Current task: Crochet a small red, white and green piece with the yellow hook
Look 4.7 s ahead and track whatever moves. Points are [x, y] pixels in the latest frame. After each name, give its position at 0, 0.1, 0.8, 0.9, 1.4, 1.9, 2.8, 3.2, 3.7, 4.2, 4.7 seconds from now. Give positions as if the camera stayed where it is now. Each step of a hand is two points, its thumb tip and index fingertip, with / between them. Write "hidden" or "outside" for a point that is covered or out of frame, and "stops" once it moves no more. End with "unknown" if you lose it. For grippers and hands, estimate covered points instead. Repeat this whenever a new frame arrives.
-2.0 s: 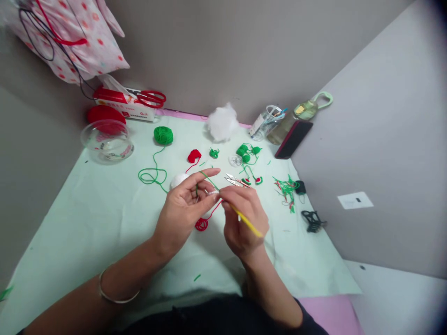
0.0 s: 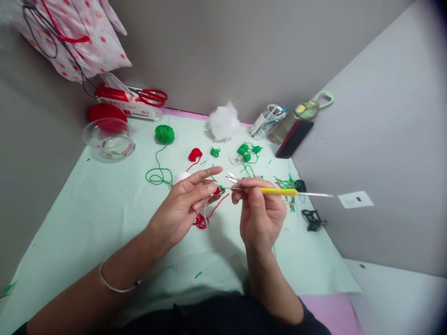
yellow crochet hook: [277, 192] [268, 192] [267, 192] [269, 185] [238, 224] [267, 197] [272, 187] [234, 226] [250, 215] [269, 189] [249, 221]
right hand: [249, 188]/[238, 185] [245, 187]/[234, 185] [239, 185]/[230, 183] [246, 182]/[235, 181] [222, 200]/[213, 192] [233, 189]/[224, 186] [250, 185]/[238, 185] [224, 198]/[214, 191] [227, 195]/[219, 187] [242, 183]/[233, 181] [226, 201]/[216, 193]

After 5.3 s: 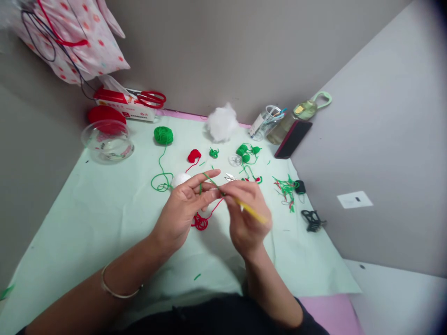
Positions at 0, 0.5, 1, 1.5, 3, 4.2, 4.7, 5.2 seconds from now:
yellow crochet hook: [253, 211] [264, 195] [263, 183] [268, 183] [266, 194] [273, 190] [276, 197] [262, 203]
right hand: [226, 195]/[218, 188] [236, 188]/[227, 185] [248, 182]/[237, 185] [255, 182]/[242, 185] [237, 188]/[228, 185] [250, 188]/[236, 188] [250, 191]/[237, 188] [236, 191]/[228, 185]

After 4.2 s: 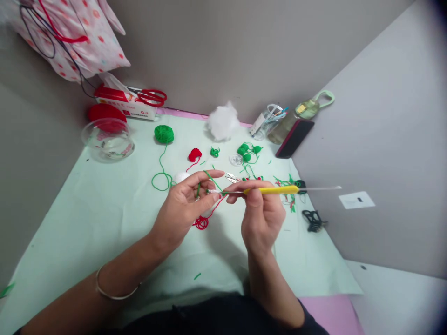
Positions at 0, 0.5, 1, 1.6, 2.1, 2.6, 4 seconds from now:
yellow crochet hook: [275, 190] [279, 197] [265, 203] [269, 184] [268, 208] [239, 226] [271, 213]
right hand: [252, 187]/[238, 188] [252, 190]/[239, 188] [238, 191]/[229, 185] [253, 182]/[240, 184] [239, 194]/[229, 188] [226, 198]/[220, 191] [238, 201]/[228, 193]

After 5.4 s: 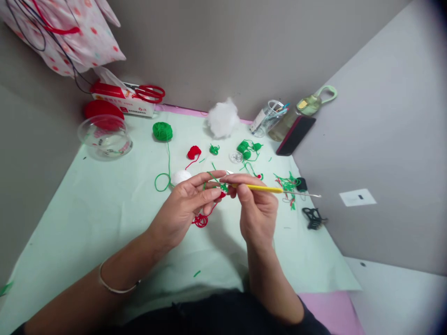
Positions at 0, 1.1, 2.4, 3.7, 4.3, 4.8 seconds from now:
yellow crochet hook: [265, 189] [267, 193] [263, 221] [267, 187] [268, 211] [264, 219]
small red, white and green crochet piece: [222, 192] [221, 194] [211, 190] [220, 192] [211, 190] [213, 188]
right hand: [239, 184]/[230, 181] [243, 185]/[231, 184] [233, 205]/[221, 194] [242, 182]/[234, 180] [238, 199]/[224, 193] [237, 200]/[225, 192]

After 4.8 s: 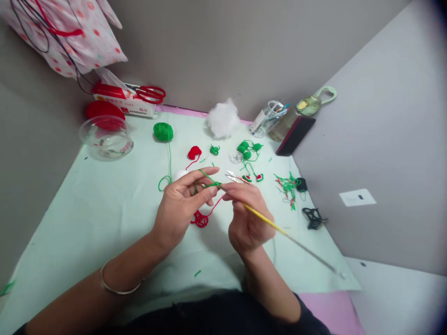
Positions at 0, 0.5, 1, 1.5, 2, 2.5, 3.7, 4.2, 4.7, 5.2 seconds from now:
yellow crochet hook: [264, 219] [279, 199] [266, 187] [267, 183] [277, 209] [251, 227] [261, 202] [237, 222] [264, 193] [259, 196]
small red, white and green crochet piece: [214, 188] [211, 183] [221, 191] [221, 191] [215, 188] [218, 196] [218, 190] [213, 197] [219, 197] [218, 195]
left hand: [221, 186]/[220, 171] [216, 182]/[217, 167] [223, 185]/[226, 172] [222, 186]/[221, 170] [220, 187]/[219, 174] [223, 186]/[224, 171] [227, 189]/[222, 168] [226, 187]/[225, 171] [224, 185]/[225, 172] [224, 190]/[216, 161]
right hand: [237, 200]/[226, 192] [251, 190]/[239, 185] [245, 183]/[232, 180] [248, 181]/[240, 181] [242, 195]/[232, 190] [227, 198]/[219, 192] [229, 191]/[221, 186] [226, 193]/[218, 188] [231, 189]/[224, 184] [233, 188]/[224, 185]

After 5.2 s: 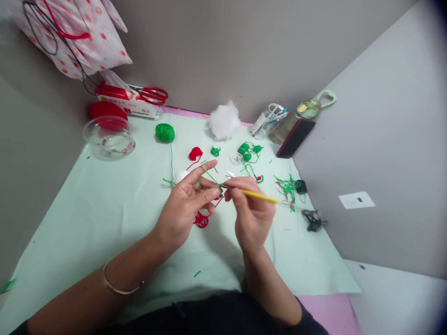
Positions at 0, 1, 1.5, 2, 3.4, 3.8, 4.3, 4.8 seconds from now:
yellow crochet hook: [260, 196] [257, 211] [280, 194] [263, 193] [259, 196] [267, 185] [258, 180] [251, 186]
small red, white and green crochet piece: [219, 195] [221, 201] [218, 199] [220, 200] [219, 200] [216, 200] [220, 200] [212, 201]
left hand: [225, 190]/[218, 162] [225, 185]/[228, 176] [225, 187]/[228, 175] [226, 188]/[228, 174] [226, 187]/[224, 171] [223, 187]/[225, 173] [222, 183]/[232, 176] [223, 183]/[225, 182]
right hand: [234, 188]/[225, 185] [233, 195]/[228, 187] [248, 185]/[241, 183] [236, 187]/[230, 184] [229, 190]/[221, 185] [245, 182]/[236, 183] [243, 176]/[236, 177] [227, 182]/[222, 183]

